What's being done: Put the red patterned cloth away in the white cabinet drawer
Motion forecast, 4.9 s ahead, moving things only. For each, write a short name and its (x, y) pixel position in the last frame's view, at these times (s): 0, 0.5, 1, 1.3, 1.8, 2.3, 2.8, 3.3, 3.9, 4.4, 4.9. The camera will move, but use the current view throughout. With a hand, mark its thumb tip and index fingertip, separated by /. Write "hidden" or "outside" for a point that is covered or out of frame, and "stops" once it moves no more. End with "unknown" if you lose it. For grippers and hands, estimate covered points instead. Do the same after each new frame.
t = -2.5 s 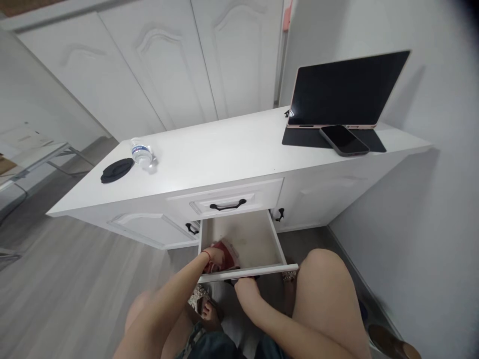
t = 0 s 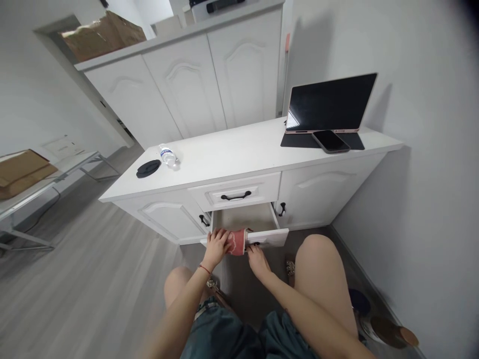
red patterned cloth: (235, 242) (260, 239) (277, 237) (260, 238) (215, 239) (228, 234) (257, 233) (261, 237) (256, 243) (227, 247) (232, 238)
left hand: (230, 243)/(230, 230) (256, 239)/(255, 229) (271, 236)/(273, 226) (253, 238)/(257, 227) (210, 243)/(212, 234) (230, 239)/(228, 235) (271, 234)/(258, 230) (275, 232)/(270, 232) (253, 243)/(249, 241) (224, 244)/(221, 241) (227, 236)/(225, 234)

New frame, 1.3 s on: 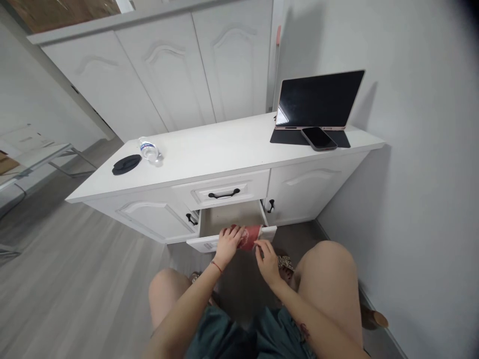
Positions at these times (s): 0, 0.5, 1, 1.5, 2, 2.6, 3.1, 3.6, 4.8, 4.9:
red patterned cloth: (249, 237) (201, 240) (216, 234) (245, 232) (250, 235) (245, 241) (215, 246) (220, 238) hidden hidden
left hand: (241, 237)/(246, 226) (196, 244)/(199, 234) (217, 240)/(215, 234) (259, 232)/(247, 229) (263, 230)/(258, 230) (242, 242)/(238, 239) (212, 243)/(209, 241) (215, 236)/(212, 234) unknown
right hand: (259, 248)/(253, 243) (259, 234)/(254, 231) (256, 223)/(253, 223) (254, 219)/(257, 225) (254, 217)/(258, 225) (254, 218)/(258, 225) (253, 219)/(257, 225) (252, 219)/(256, 225) (236, 246)/(231, 242) (235, 242)/(232, 243)

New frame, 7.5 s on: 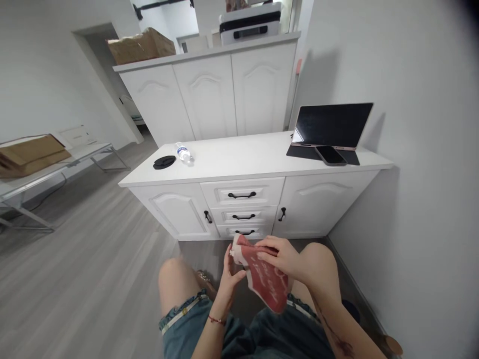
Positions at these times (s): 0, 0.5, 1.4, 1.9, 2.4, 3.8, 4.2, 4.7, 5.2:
red patterned cloth: (262, 274) (251, 276) (204, 250) (182, 238) (210, 204) (228, 212) (229, 198) (234, 196) (247, 200)
white drawer with black handle: (242, 193) (242, 193) (243, 203) (247, 218) (249, 221) (249, 220) (250, 222) (251, 221) (246, 221)
left hand: (245, 271)/(232, 246) (243, 268)/(240, 255) unknown
right hand: (260, 253)/(254, 250) (248, 250)/(244, 246) (242, 215)/(243, 215) (242, 241)/(244, 241) (244, 246)/(245, 246) stops

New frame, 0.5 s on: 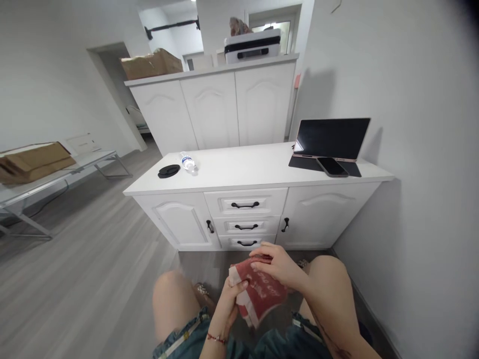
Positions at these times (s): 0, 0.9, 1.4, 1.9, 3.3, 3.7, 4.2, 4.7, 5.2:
red patterned cloth: (257, 290) (210, 262) (187, 248) (215, 214) (231, 221) (233, 207) (237, 205) (251, 209) (266, 214)
white drawer with black handle: (245, 203) (247, 213) (251, 228) (254, 231) (254, 230) (255, 232) (255, 232) (250, 231) (249, 232)
right hand: (254, 262)/(249, 258) (246, 225)/(247, 225) (247, 253)/(249, 252) (249, 257)/(250, 257) stops

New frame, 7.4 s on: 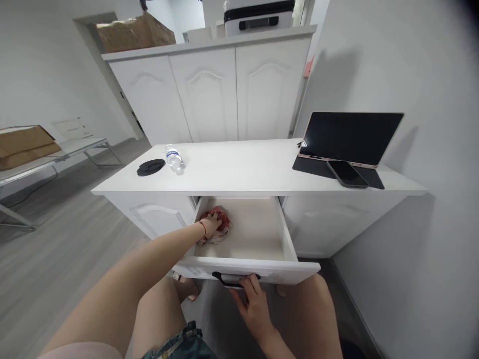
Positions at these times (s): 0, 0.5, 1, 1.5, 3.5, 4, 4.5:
red patterned cloth: (216, 224) (241, 212) (262, 217) (270, 247) (272, 241) (289, 242) (245, 256)
white drawer with black handle: (241, 250) (242, 251) (238, 251) (238, 250) (234, 233) stops
left hand: (210, 239)/(220, 226) (240, 222)/(247, 205) (260, 224)/(270, 215) (261, 257)/(271, 253) (272, 254)/(287, 233) (289, 258)/(306, 242) (242, 269)/(256, 253)
right hand: (234, 290)/(235, 286) (235, 290)/(236, 286) (235, 290)/(236, 286) (235, 289)/(236, 286) (233, 250)/(233, 237) unknown

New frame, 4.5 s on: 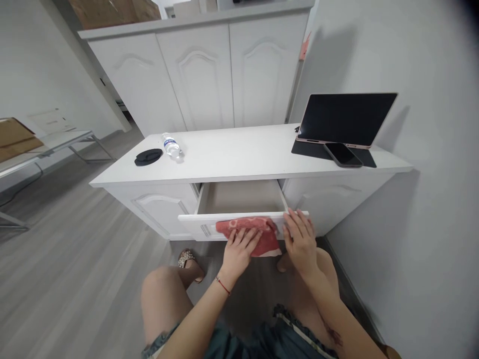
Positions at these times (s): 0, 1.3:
red patterned cloth: (251, 235) (263, 236)
left hand: (249, 247)/(261, 231) (262, 243)/(272, 232)
right hand: (287, 229)/(285, 214) (282, 208)/(275, 206)

